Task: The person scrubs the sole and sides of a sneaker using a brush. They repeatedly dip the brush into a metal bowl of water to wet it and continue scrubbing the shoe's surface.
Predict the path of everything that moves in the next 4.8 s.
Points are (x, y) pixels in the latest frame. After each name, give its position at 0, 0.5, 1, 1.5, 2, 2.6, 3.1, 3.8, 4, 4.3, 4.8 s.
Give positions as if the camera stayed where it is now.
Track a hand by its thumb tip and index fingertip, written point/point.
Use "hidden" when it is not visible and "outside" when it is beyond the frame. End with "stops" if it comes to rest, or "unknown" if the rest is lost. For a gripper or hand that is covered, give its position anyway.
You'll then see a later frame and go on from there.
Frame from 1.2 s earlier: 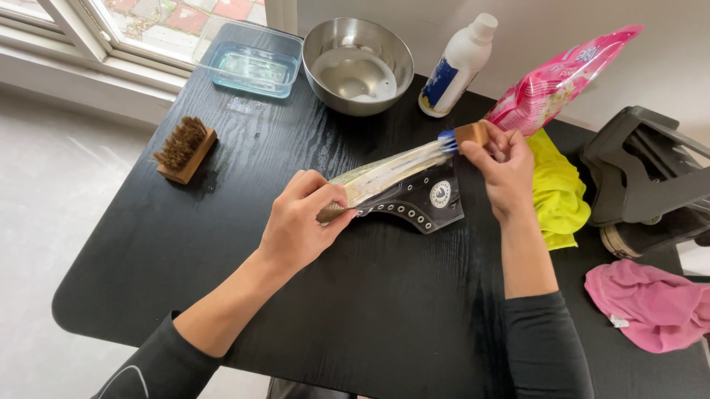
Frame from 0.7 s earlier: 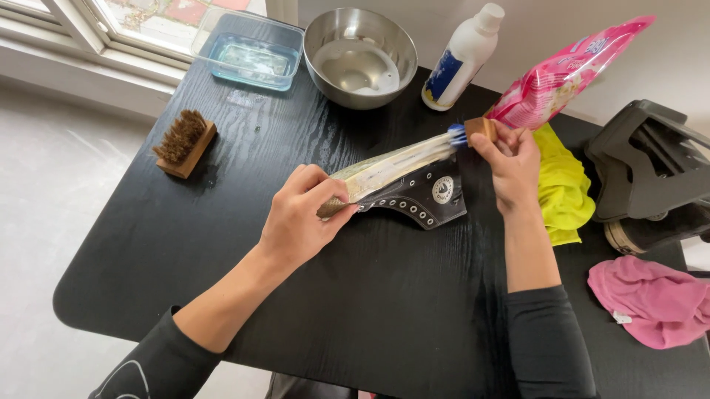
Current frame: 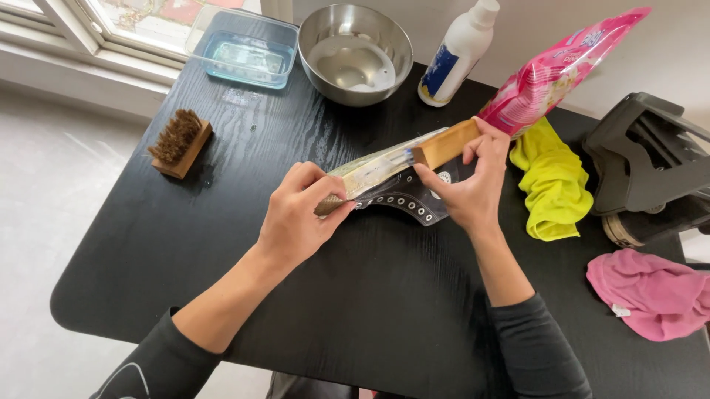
wooden brush with blue and white bristles: (446, 145) (431, 153) (429, 154) (437, 153) (445, 150) (430, 145) (398, 155) (398, 152) (418, 143) (417, 144) (396, 155)
right hand: (416, 167)/(467, 161) (403, 175)/(460, 173) (402, 176)/(457, 173) (411, 175)/(464, 175) (417, 168)/(471, 169) (397, 168)/(454, 162) (373, 181)/(429, 172) (378, 175)/(430, 166) (392, 167)/(448, 161) (393, 167)/(448, 162) (374, 180)/(429, 172)

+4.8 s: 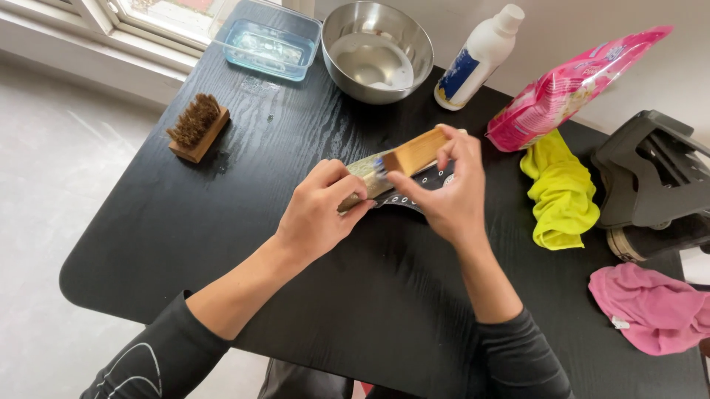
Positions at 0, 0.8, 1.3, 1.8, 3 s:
wooden brush with blue and white bristles: (415, 153) (445, 135) (476, 129) (479, 126) (491, 129)
right hand: (392, 176)/(447, 171) (415, 154)/(473, 155) (442, 145)/(497, 151) (457, 139)/(503, 148) (499, 132)/(510, 142)

